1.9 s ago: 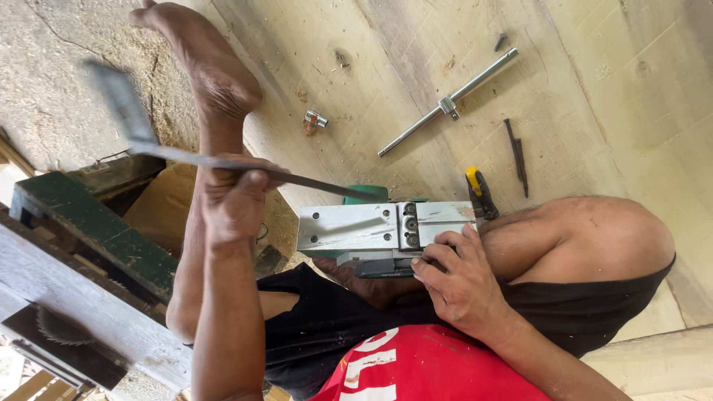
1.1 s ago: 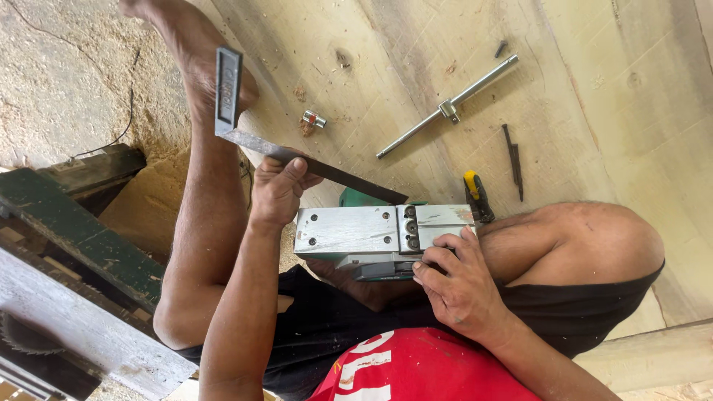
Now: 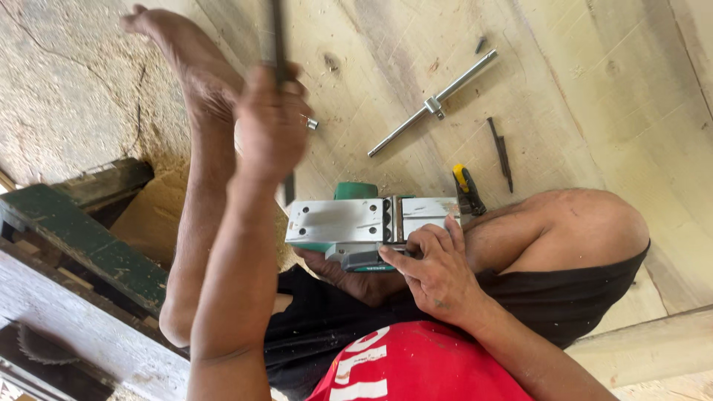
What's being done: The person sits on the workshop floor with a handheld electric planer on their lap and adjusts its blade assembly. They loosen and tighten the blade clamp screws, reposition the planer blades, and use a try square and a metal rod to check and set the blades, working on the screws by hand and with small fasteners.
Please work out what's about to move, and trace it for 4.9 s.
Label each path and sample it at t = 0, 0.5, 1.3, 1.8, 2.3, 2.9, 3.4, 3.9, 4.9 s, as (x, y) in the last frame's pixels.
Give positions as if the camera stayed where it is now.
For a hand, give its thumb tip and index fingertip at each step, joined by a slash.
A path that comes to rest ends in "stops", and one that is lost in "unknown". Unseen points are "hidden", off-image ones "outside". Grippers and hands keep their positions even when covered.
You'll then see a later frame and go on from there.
metal try square: (274, 45) (387, 99) (380, 99) stops
black and yellow screwdriver: (467, 188) (467, 188) (467, 188) (467, 188) (467, 188) (467, 188) (467, 188) (467, 188) (345, 148)
left hand: (283, 77)/(296, 61) (369, 145)/(372, 113) (384, 189)/(378, 186) (395, 189)/(385, 186) (398, 185)/(390, 185) (396, 197)/(394, 190) (386, 188)/(382, 182) (385, 171)/(390, 156) (363, 182)/(363, 142)
right hand: (404, 269)/(383, 249) (390, 272)/(375, 255) (391, 266)/(378, 251) (401, 265)/(387, 250) (405, 261)/(397, 249) (409, 260)/(405, 249) (409, 261)/(398, 249) (401, 260)/(392, 247) (404, 259)/(391, 237)

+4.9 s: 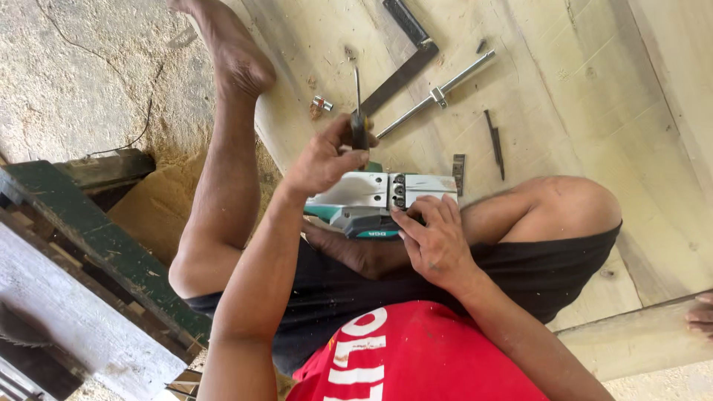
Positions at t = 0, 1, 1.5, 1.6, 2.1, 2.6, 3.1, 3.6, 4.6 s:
metal try square: (396, 81) (396, 81) (396, 81) (396, 81) (396, 81) (396, 81) (396, 81) (396, 81) (387, 94)
black and yellow screwdriver: (359, 123) (361, 138) (374, 152) (395, 168) (348, 136) (346, 52) (358, 66) stops
left hand: (372, 153)/(376, 118) (395, 159)/(387, 141) (394, 162)/(386, 142) (402, 168)/(395, 147) (366, 142)/(355, 122) (362, 61)/(343, 17) (334, 83)/(332, 82) (323, 109)/(318, 108) (407, 102)/(399, 79)
right hand: (403, 232)/(393, 209) (400, 240)/(392, 211) (401, 244)/(389, 216) (400, 243)/(390, 217) (397, 239)/(394, 215) (396, 246)/(381, 225) (398, 243)/(390, 227) stops

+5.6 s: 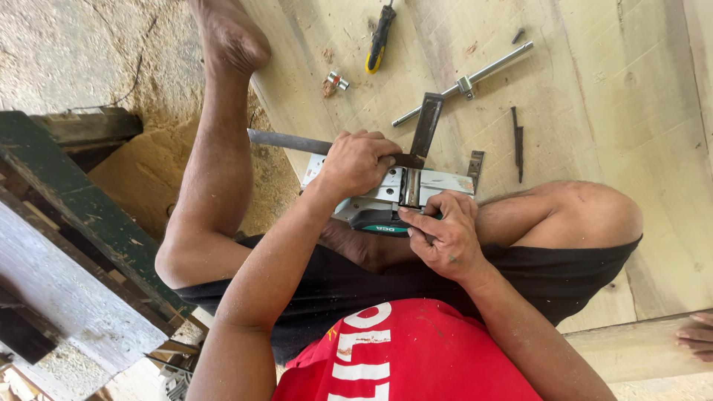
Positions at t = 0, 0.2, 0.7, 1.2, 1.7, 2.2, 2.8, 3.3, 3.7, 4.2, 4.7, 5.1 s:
metal try square: (362, 153) (362, 154) (364, 155) (360, 154) (360, 155) (358, 155) (361, 155) (359, 155) (353, 149) (368, 152) (370, 152) (371, 137)
left hand: (393, 160)/(399, 153) (392, 162)/(401, 156) (392, 163)/(405, 157) (392, 161)/(403, 153) (389, 163)/(404, 155) (388, 162)/(400, 155) (390, 163)/(401, 159) (389, 163)/(402, 158) (391, 152)/(403, 145) (404, 167)/(412, 173) (403, 167)/(412, 170) (389, 123)/(394, 115)
right hand: (414, 230)/(401, 213) (416, 233)/(404, 215) (418, 234)/(408, 218) (417, 232)/(406, 216) (418, 233)/(408, 216) (417, 235)/(406, 215) (417, 232)/(408, 213) (418, 233)/(408, 214) (424, 213)/(428, 200) (416, 213)/(417, 205) (416, 211)/(418, 206) (407, 213)/(405, 198)

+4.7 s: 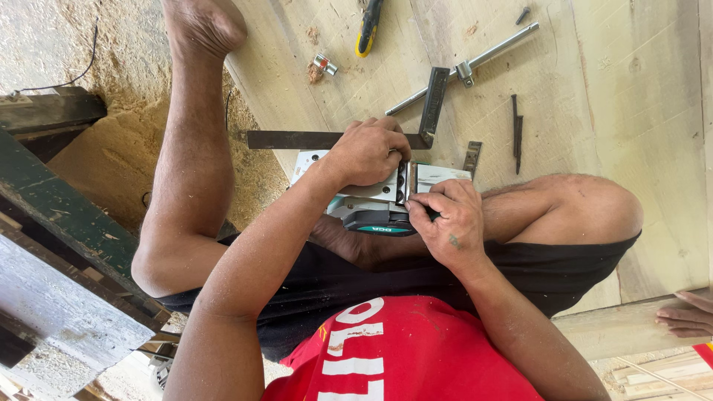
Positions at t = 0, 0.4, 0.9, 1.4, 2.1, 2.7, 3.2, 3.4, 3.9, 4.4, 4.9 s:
metal try square: (361, 140) (363, 125) (371, 124) stops
small chrome socket: (325, 65) (325, 65) (334, 68) (378, 119) (404, 167) hidden hidden hidden hidden (385, 77) (386, 70)
left hand: (397, 157)/(406, 159) (382, 109)/(387, 100) (334, 63)/(339, 31) (380, 121)/(376, 107) (399, 171)/(400, 164) (412, 161)/(394, 150) (400, 179)/(406, 165) (415, 146)/(394, 144) (413, 172)/(404, 157) (403, 75)/(394, 58) (379, 137)/(383, 107)
right hand: (412, 204)/(414, 198) (403, 207)/(400, 191) (401, 209)/(405, 197) (394, 234)/(403, 197) (390, 233)/(401, 196) (389, 230)/(398, 195) (388, 232)/(399, 197) (389, 232)/(399, 197) (388, 231)/(397, 197) (395, 237)/(397, 212) (391, 234)/(384, 208)

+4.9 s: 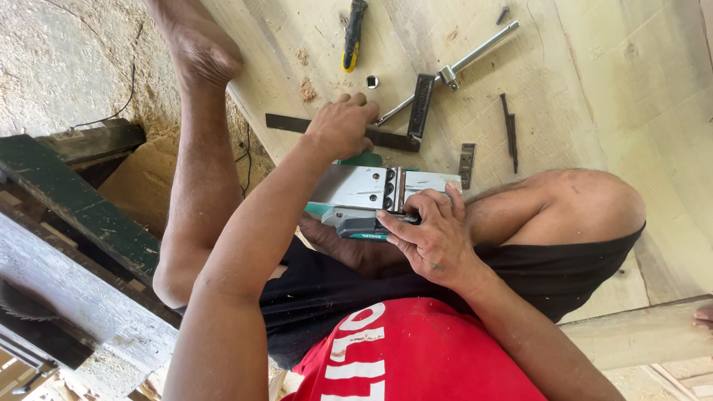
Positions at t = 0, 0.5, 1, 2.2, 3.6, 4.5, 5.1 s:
metal try square: (363, 134) (353, 121) (339, 155) (340, 160) (337, 159) (303, 122) (320, 143)
left hand: (375, 146)/(376, 117) (367, 127)/(381, 113) (360, 146)/(366, 134) (382, 162)/(393, 156) (384, 159)/(394, 155) (343, 124)/(355, 118) (371, 132)/(367, 128)
right hand: (391, 240)/(380, 215) (389, 239)/(382, 218) (392, 236)/(386, 218) (397, 236)/(396, 218) (394, 235)/(394, 214) (395, 242)/(392, 224) (391, 248)/(393, 231)

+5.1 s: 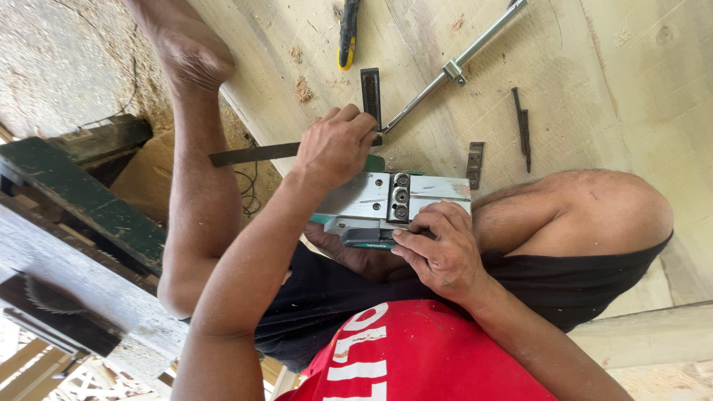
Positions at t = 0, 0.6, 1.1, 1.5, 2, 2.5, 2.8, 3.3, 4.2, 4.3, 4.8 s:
metal try square: (316, 147) (345, 115) stops
small chrome socket: (388, 71) (388, 71) (381, 97) (378, 162) hidden hidden hidden hidden hidden hidden hidden
left hand: (371, 129)/(368, 125) (380, 71)/(388, 43) (388, 108)/(389, 77) (391, 176)/(390, 150) (401, 180)/(382, 172) (393, 169)/(383, 157) (396, 164)/(375, 162) (393, 172)/(378, 166) (387, 167)/(370, 164) (389, 165)/(360, 172) (389, 165)/(371, 162)
right hand: (396, 253)/(396, 236) (392, 247)/(387, 231) (391, 250)/(390, 232) (391, 250)/(388, 231) (388, 250)/(384, 232) (384, 245)/(374, 227) (388, 248)/(384, 229) (387, 252)/(377, 232) (387, 247)/(377, 228) stops

